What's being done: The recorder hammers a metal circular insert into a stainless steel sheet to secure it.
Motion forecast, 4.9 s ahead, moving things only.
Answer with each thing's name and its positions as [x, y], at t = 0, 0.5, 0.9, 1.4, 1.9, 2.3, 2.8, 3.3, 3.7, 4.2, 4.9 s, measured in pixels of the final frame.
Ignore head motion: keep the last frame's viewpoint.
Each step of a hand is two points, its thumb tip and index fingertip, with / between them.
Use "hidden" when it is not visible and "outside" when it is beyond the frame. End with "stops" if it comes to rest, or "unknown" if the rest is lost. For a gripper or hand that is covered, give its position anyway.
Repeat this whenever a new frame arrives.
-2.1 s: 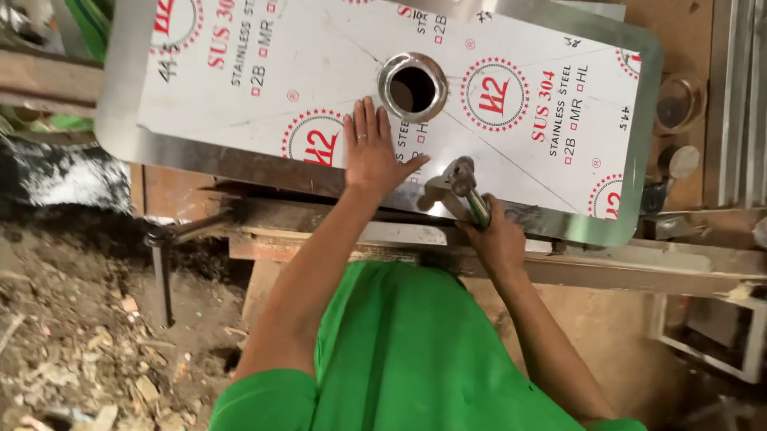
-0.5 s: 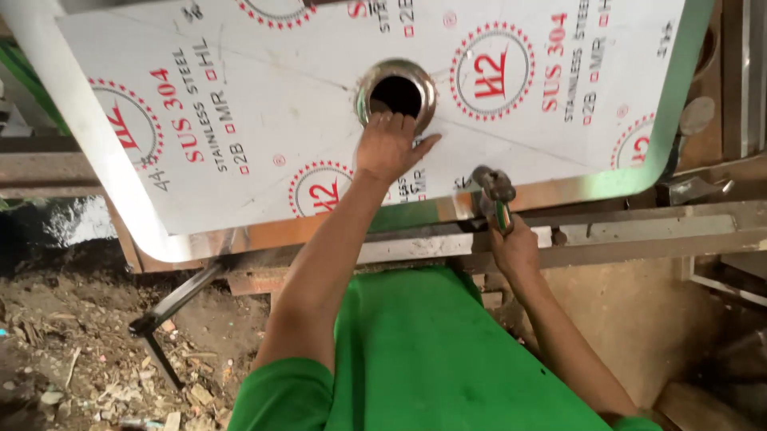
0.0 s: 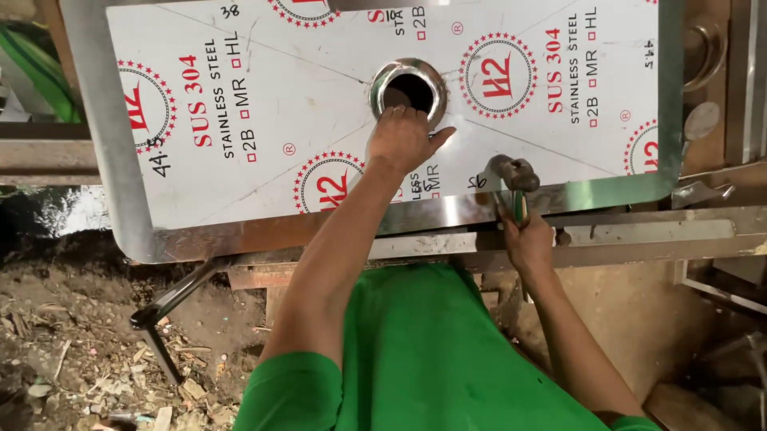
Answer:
stainless steel sheet with white printed film and ringed hole: [357, 101] [369, 106] [369, 107] [372, 132] [369, 134] [362, 137] [361, 133] [360, 132] [361, 129] stops
ball-peen hammer with metal handle: [519, 205] [532, 202] [545, 187] [558, 178] [559, 174] [498, 161] [454, 146] stops
left hand: [453, 132]/[417, 130] [457, 132]/[426, 127] [455, 123]/[429, 133] [429, 170]/[375, 138] [431, 175]/[374, 146] [427, 173]/[368, 146] [425, 170]/[356, 145] stops
right hand: [502, 214]/[517, 222] [507, 205]/[520, 212] [517, 187]/[522, 201] [525, 181]/[534, 197] [530, 192]/[539, 203] [490, 183]/[506, 181] [453, 164]/[473, 158] [451, 160]/[472, 159] [459, 157]/[473, 152] stops

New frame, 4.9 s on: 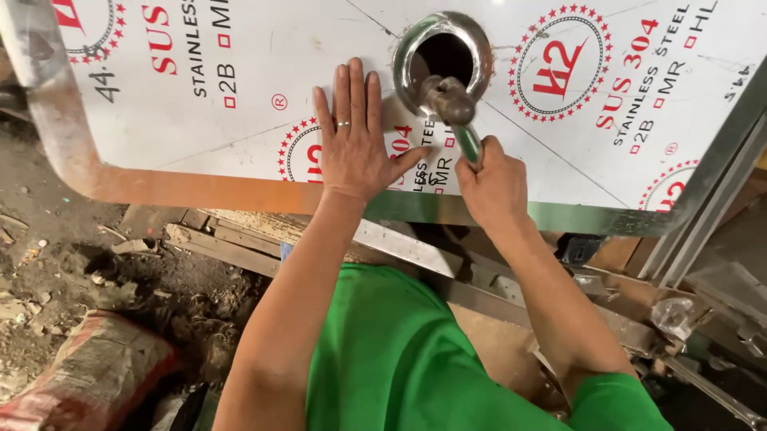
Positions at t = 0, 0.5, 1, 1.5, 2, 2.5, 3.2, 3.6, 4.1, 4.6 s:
ball-peen hammer with metal handle: [465, 135] [464, 140] [491, 133] [459, 134] [463, 135] [499, 134] [505, 137] [459, 133] [456, 126] [469, 124]
right hand: [462, 159]/[480, 161] [459, 159]/[475, 158] [470, 150]/[484, 157] [460, 158]/[475, 160] [466, 159]/[480, 155] [473, 149]/[485, 151] [478, 149]/[484, 166] [454, 154]/[469, 156] [458, 151]/[470, 146] [462, 150]/[476, 149]

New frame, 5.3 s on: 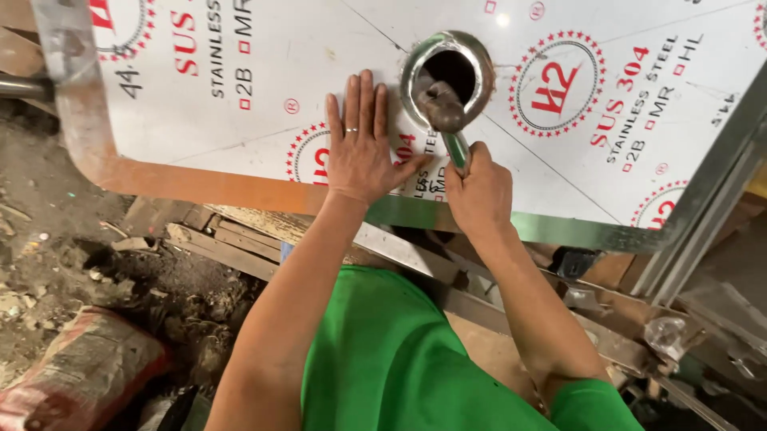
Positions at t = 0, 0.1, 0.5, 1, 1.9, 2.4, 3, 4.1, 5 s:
stainless steel sheet with white printed film and ringed hole: [386, 74] [388, 74] [393, 83] [390, 80] [386, 77] [388, 81] [385, 78] [383, 103] [375, 104]
ball-peen hammer with metal handle: [454, 142] [484, 141] [464, 142] [456, 142] [510, 148] [533, 153] [461, 131] [523, 199] [522, 189]
left hand: [427, 155]/[374, 84] [429, 153]/[376, 84] [428, 163]/[384, 92] [430, 158]/[379, 89] [431, 158]/[378, 85] [431, 160]/[380, 89] [425, 156]/[379, 88] [353, 229]/[305, 180] [443, 189]/[422, 123]
right hand: [453, 166]/[467, 164] [463, 157]/[475, 156] [457, 155]/[474, 158] [458, 159]/[470, 164] [491, 177]/[476, 186] [503, 182]/[488, 186] [458, 149]/[460, 167] [492, 219]/[535, 219] [498, 214]/[541, 206]

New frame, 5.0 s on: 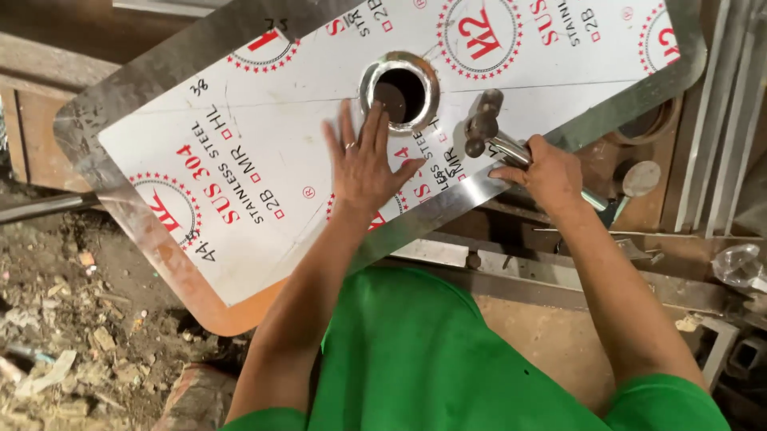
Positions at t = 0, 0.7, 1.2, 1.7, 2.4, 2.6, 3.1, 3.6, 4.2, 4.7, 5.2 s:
stainless steel sheet with white printed film and ringed hole: [350, 117] [349, 116] [349, 115] [351, 115] [350, 111] [351, 111] [348, 111] [349, 112] [346, 111] [343, 110] [341, 104]
ball-peen hammer with metal handle: [509, 148] [432, 152] [425, 145] [433, 137] [438, 132] [428, 137] [420, 143] [420, 140] [418, 132] [416, 128] [435, 130]
left hand: [425, 169]/[392, 119] [414, 163]/[342, 120] [415, 163]/[342, 119] [413, 162]/[346, 116] [413, 161]/[346, 119] [413, 158]/[346, 115] [413, 159]/[344, 115] [412, 158]/[345, 115] [412, 160]/[348, 117] [412, 155]/[348, 111] [412, 154]/[349, 108]
right hand: [494, 178]/[534, 158] [436, 168]/[458, 172] [430, 154]/[447, 162] [429, 154]/[448, 162] [428, 149]/[447, 157] [427, 158]/[445, 170] [427, 150]/[441, 165] [425, 149]/[441, 162] [417, 146]/[437, 158] [415, 145]/[438, 159] [431, 154]/[453, 168]

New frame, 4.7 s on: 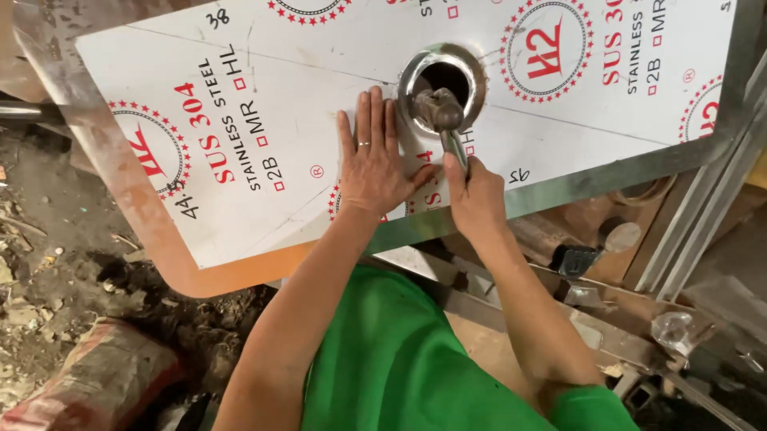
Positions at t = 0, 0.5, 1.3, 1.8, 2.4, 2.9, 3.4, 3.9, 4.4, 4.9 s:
stainless steel sheet with white printed film and ringed hole: [383, 102] [383, 94] [374, 133] [359, 141] [389, 120] [388, 114] [390, 109] stops
ball-peen hammer with metal handle: [452, 144] [466, 150] [473, 193] [464, 168] [489, 151] [466, 143] [464, 141] [465, 133] [462, 132] [456, 128]
left hand: [440, 171]/[388, 104] [440, 169]/[390, 101] [363, 244]/[329, 189] [384, 258]/[339, 217] [445, 174]/[416, 117] [443, 162]/[384, 104] stops
right hand: [450, 163]/[461, 181] [457, 174]/[470, 193] [447, 212]/[487, 211] [444, 194]/[486, 188] [482, 175]/[506, 173] [461, 165]/[480, 174] [459, 158]/[481, 169] [456, 149]/[474, 160] [450, 147]/[466, 158] [449, 148]/[463, 159]

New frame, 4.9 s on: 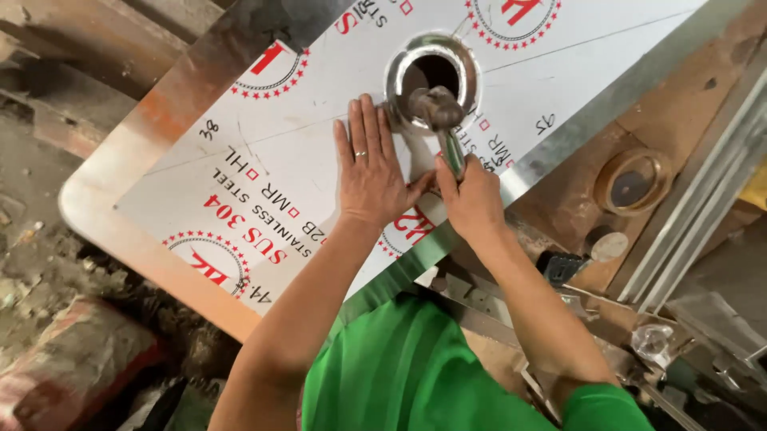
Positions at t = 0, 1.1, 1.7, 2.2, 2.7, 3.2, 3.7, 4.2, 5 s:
stainless steel sheet with white printed film and ringed hole: [382, 115] [384, 114] [379, 122] [370, 141] [355, 158] [330, 118] [326, 109] [322, 112] [357, 94]
ball-peen hammer with metal handle: [448, 142] [451, 144] [497, 208] [492, 211] [481, 248] [481, 179] [466, 157] [459, 159] [467, 166]
left hand: [432, 173]/[375, 109] [431, 174]/[376, 109] [392, 176]/[353, 123] [119, 162]/[58, 170] [85, 180]/[52, 189] [71, 195]/[50, 210] [72, 174]/[59, 198] [79, 232]/[49, 243] [377, 116]/[368, 53]
right hand: [440, 163]/[454, 175] [444, 165]/[460, 182] [464, 219]/[486, 226] [456, 230]/[476, 240] [444, 262]/[461, 275] [443, 197]/[465, 209] [439, 178]/[465, 189] [435, 173]/[455, 186] [448, 167]/[470, 180]

